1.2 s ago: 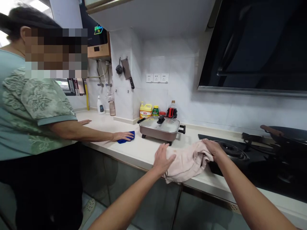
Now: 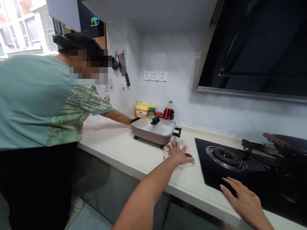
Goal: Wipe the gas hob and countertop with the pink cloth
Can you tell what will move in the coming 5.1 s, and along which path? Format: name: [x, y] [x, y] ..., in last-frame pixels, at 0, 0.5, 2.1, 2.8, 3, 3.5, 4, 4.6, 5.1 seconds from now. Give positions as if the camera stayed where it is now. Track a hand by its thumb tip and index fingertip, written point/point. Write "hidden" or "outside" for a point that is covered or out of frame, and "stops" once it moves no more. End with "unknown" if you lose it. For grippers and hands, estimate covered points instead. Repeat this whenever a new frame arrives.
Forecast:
pink cloth with purple stripe: [179, 155] [147, 162] [115, 161] [137, 169] [160, 181] [220, 198] [216, 204] [208, 195] outside
left hand: [196, 161]/[186, 147] [162, 169]/[159, 153] [111, 162]/[118, 153] [133, 178]/[141, 162] [156, 191]/[165, 173] [243, 217]/[242, 206] [192, 187]/[194, 177] [171, 159]/[168, 161] [176, 164]/[172, 165]
right hand: [223, 188]/[222, 180] [225, 192]/[221, 183] [224, 192]/[222, 181] [229, 185]/[224, 182] [243, 206]/[235, 198] outside/[246, 212] [203, 209]/[205, 187] [208, 196]/[201, 187] outside

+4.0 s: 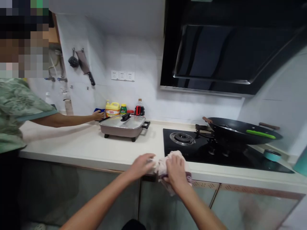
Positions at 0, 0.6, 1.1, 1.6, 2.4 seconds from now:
pink cloth with purple stripe: [173, 171] [166, 166] [236, 174] [170, 165] [264, 177]
left hand: [153, 163]/[156, 156] [139, 148]/[138, 151] [143, 151]/[141, 153] stops
right hand: [165, 178]/[165, 162] [167, 167]/[162, 162] [242, 183]/[235, 166] [168, 165]/[164, 159] [270, 184]/[261, 166]

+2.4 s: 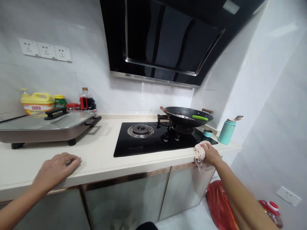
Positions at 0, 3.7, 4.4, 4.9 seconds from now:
pink cloth with purple stripe: [201, 155] hidden [134, 166] [180, 161]

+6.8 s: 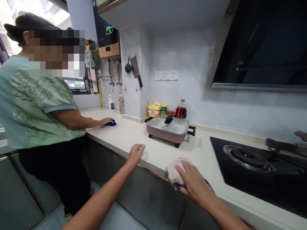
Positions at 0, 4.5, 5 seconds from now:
white spray bottle: [112, 103] hidden [138, 107]

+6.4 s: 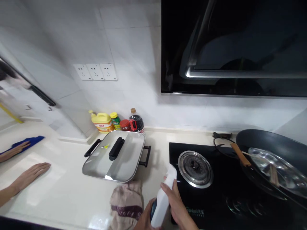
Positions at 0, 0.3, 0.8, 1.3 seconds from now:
white spray bottle: [163, 198] [162, 201] [161, 206] [170, 200]
left hand: outside/[160, 199] outside/[159, 204] outside/[159, 207] outside/[173, 201]

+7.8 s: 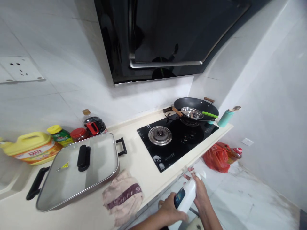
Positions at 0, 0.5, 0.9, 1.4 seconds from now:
white spray bottle: [185, 198] [195, 179] [197, 174] [200, 171]
right hand: [191, 172]/[191, 169] [200, 157]/[198, 157] [202, 153]/[200, 156] [206, 151]/[205, 153]

